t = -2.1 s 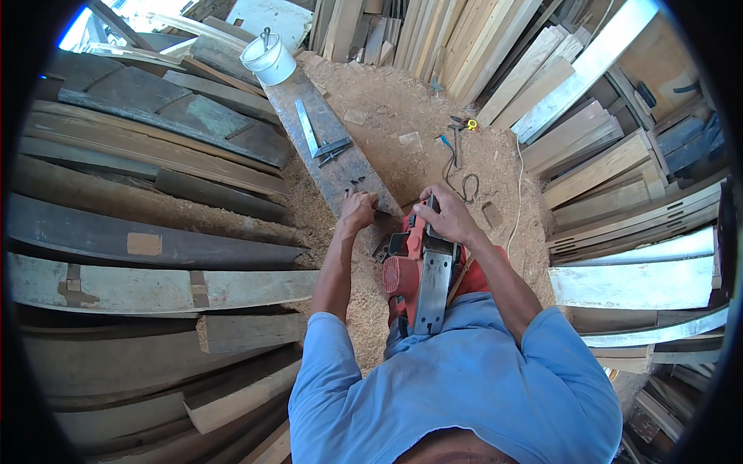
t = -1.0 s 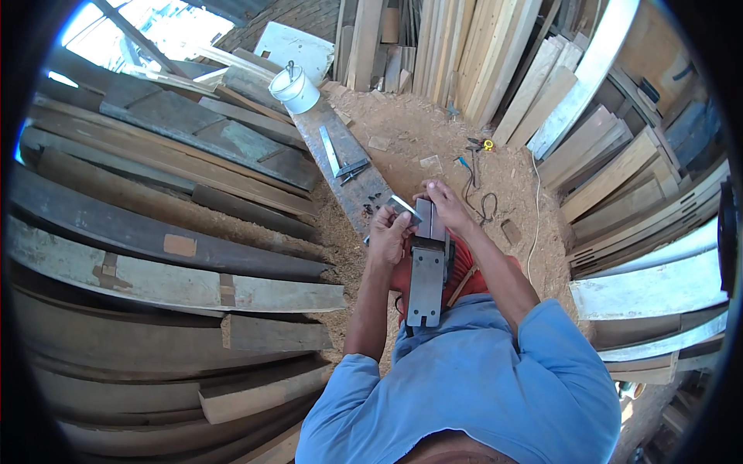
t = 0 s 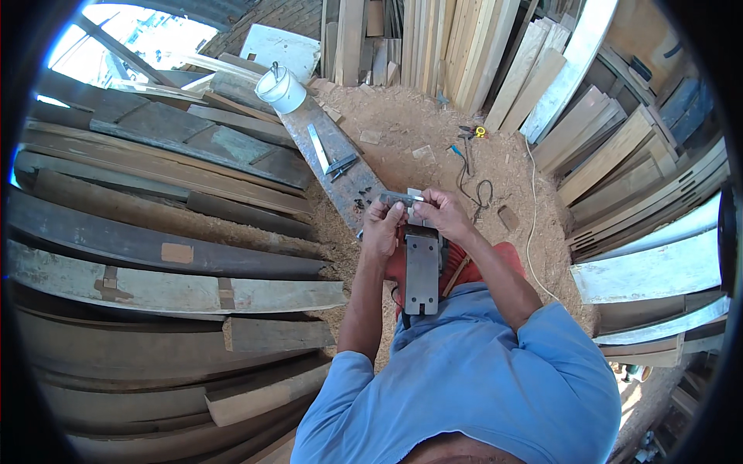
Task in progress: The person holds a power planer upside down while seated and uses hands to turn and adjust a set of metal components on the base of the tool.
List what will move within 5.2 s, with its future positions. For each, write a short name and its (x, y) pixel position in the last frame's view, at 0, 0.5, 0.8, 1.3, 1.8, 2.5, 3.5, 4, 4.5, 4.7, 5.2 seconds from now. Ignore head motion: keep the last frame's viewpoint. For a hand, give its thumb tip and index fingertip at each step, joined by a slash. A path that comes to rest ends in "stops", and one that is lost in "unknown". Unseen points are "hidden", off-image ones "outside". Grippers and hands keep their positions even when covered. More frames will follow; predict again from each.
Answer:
red power planer with metal base: (420, 253) (420, 253) (411, 250) (419, 249) (412, 228) (412, 238) (414, 257) (409, 260) (414, 261) (414, 261) (421, 255)
shiny planer blade: (402, 200) (429, 205) (445, 213) (436, 215) (420, 184) (424, 208) (465, 214) (444, 238) (420, 240) stops
left hand: (399, 203)/(398, 204) (367, 196)/(377, 196) (390, 205)/(386, 208) (406, 225)/(402, 226) (389, 206)/(396, 201) (398, 227)/(399, 204) (393, 245)/(392, 228) (379, 250)/(388, 227) (363, 237)/(391, 221) (366, 236)/(392, 219) (402, 248)/(395, 223)
right hand: (415, 208)/(416, 210) (442, 211)/(442, 214) (457, 221)/(453, 220) (449, 225)/(446, 220) (440, 195)/(439, 196) (443, 210)/(442, 211) (486, 217)/(483, 218) (459, 235)/(455, 239) (439, 238)/(437, 241) (438, 236)/(434, 237) (442, 234)/(440, 231)

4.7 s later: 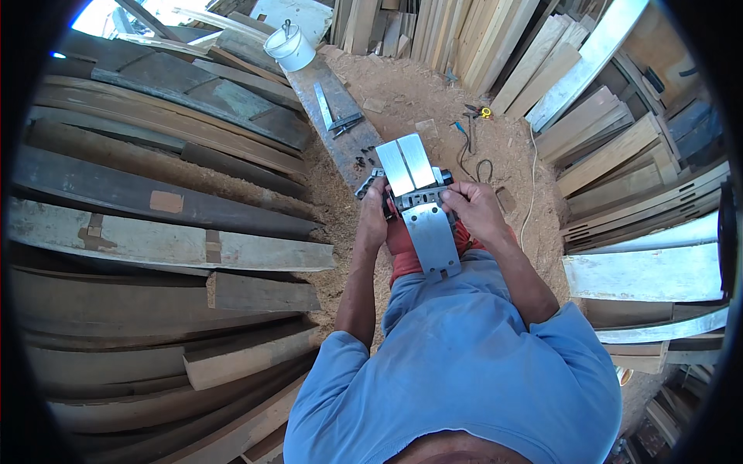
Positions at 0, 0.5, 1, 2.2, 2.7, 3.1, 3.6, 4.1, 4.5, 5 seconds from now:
red power planer with metal base: (421, 211) (427, 208) (426, 205) (418, 205) (417, 203) (417, 202) (416, 202) (423, 204) (445, 211) (430, 206)
shiny planer blade: (423, 197) (425, 195) (423, 192) (416, 191) (414, 190) (412, 190) (413, 188) (419, 189) (438, 201) (438, 215)
left hand: (371, 185)/(398, 173) (406, 203)/(400, 178) (403, 203)/(397, 180) (398, 199)/(395, 180) (396, 198)/(394, 182) (397, 198)/(393, 179) (395, 195)/(395, 179) (400, 197)/(397, 182) (419, 211)/(407, 185) (422, 226)/(405, 189)
right hand: (444, 194)/(439, 196) (449, 193)/(447, 190) (447, 196)/(449, 190) (438, 207)/(430, 186) (435, 206)/(428, 184) (434, 205)/(427, 183) (433, 205)/(426, 183) (462, 175)/(457, 162) (464, 145)/(462, 143) (403, 176)/(400, 171)

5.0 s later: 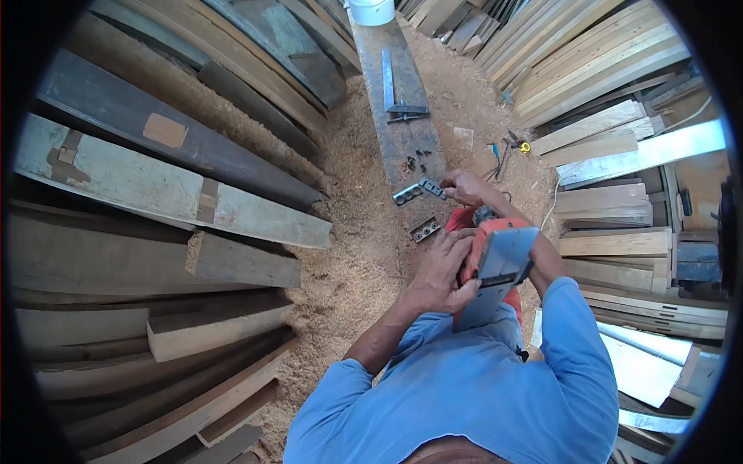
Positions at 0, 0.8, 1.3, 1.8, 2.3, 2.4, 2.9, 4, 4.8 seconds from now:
red power planer with metal base: (492, 267) (507, 260) (502, 271) (504, 278) (496, 275) (494, 275) (503, 271) (399, 308) (375, 316)
shiny planer blade: (497, 280) (500, 282) (501, 284) (508, 279) (499, 268) (497, 269) (507, 263) (394, 296) (366, 304)
three-hole metal blade clamp plate: (425, 230) (425, 211) (450, 219) hidden hidden hidden hidden hidden (403, 294)
left hand: (475, 282)/(475, 239) (482, 287)/(486, 242) (477, 284)/(482, 239) (486, 280)/(491, 240) (482, 269)/(486, 233) (480, 269)/(484, 233) (486, 267)/(488, 232) (378, 308)/(369, 280) (353, 318)/(343, 295)
right hand: (446, 195)/(443, 186) (433, 213)/(434, 210) (448, 204)/(451, 202) (523, 211)/(516, 210) (511, 231)/(500, 225) (506, 231)/(496, 225) (506, 233)/(497, 224) (418, 258)/(408, 261) (389, 268)/(382, 268)

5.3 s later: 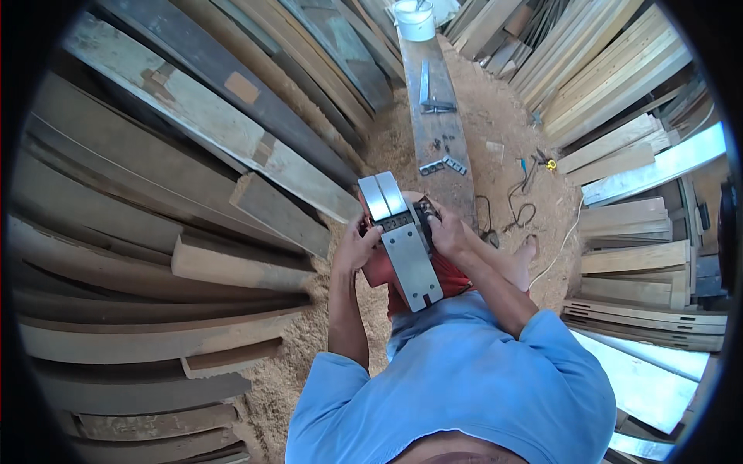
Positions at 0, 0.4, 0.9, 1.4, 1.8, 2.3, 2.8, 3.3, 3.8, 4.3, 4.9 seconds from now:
three-hole metal blade clamp plate: (427, 210) (448, 202) (428, 216) (413, 214) (412, 212) (427, 204) (426, 220) (436, 214) (452, 216) (438, 214) (442, 216)
left hand: (381, 227)/(380, 217) (382, 223)/(380, 216) (381, 226)/(377, 218) (380, 227)/(376, 221) (379, 224)/(378, 215) (380, 222)/(379, 216) (376, 215)/(378, 215) stops
right hand: (433, 215)/(430, 210) (449, 212)/(446, 210) (422, 222)/(421, 216) (416, 221)/(416, 217) (417, 220)/(416, 215) (430, 214)/(420, 202) (436, 220)/(432, 212) (449, 207)/(448, 199) (455, 206)/(452, 201) (445, 227)/(444, 215) (449, 218)/(444, 198)

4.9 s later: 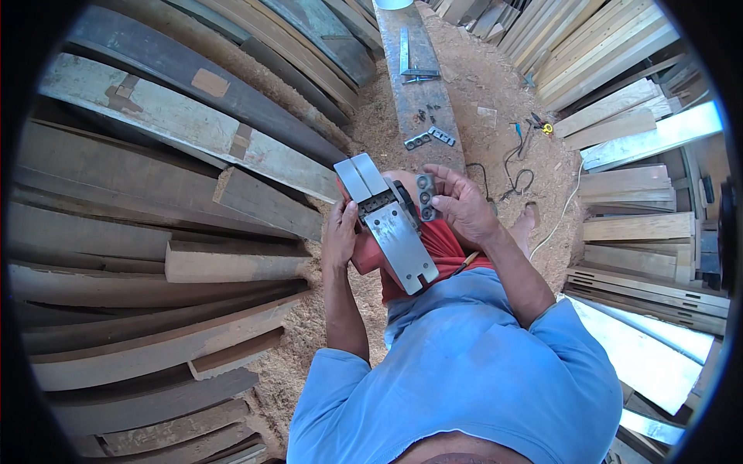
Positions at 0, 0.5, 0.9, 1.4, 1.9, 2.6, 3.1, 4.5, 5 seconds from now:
three-hole metal blade clamp plate: (426, 197) (414, 204) (389, 204) (396, 205) (396, 207) (389, 206) (379, 205) (371, 205) (377, 201)
left hand: (353, 201)/(359, 198) (342, 200)/(363, 205) (346, 208)/(351, 192) (359, 213)/(344, 191) (361, 213)/(346, 191) (368, 212)/(343, 182) (360, 210)/(340, 182) (340, 200)/(360, 200) (367, 204)/(354, 199)
right hand: (433, 198)/(427, 177) (429, 194)/(424, 183) (405, 201)/(399, 185) (412, 198)/(404, 188) (411, 200)/(403, 188) (405, 208)/(400, 194) (398, 210)/(392, 196) (389, 209)/(379, 202) (395, 202)/(390, 193)

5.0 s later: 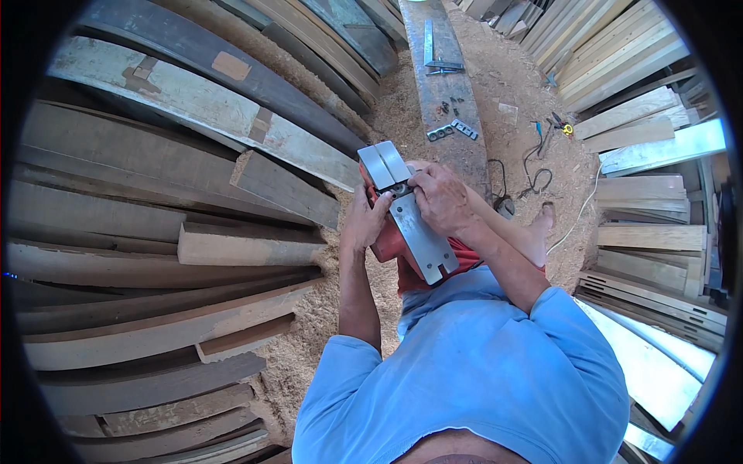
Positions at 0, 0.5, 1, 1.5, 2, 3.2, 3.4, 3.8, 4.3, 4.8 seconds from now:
three-hole metal blade clamp plate: (398, 190) (398, 190) (400, 190) (399, 191) (402, 188) (397, 189) (392, 190) (391, 186) (419, 191) (408, 185)
small dark bolt: (455, 110) (455, 110) (455, 110) (455, 110) (455, 110) (455, 110) (460, 121) (470, 144) (482, 180) (467, 182)
left hand: (388, 193)/(374, 188) (387, 192)/(373, 190) (388, 191)/(371, 189) (388, 192)/(371, 192) (384, 192)/(371, 187) (382, 193)/(369, 179) (379, 195)/(366, 183) (380, 191)/(368, 180) (407, 197)/(387, 181) (397, 189)/(379, 180)
right hand: (417, 192)/(411, 183) (416, 192)/(411, 184) (417, 190)/(413, 184) (417, 189)/(413, 181) (437, 215)/(433, 214) (459, 123)/(464, 120) (452, 117)/(457, 113) (467, 121)/(467, 119) (477, 174)/(479, 170) (465, 179)/(466, 176)

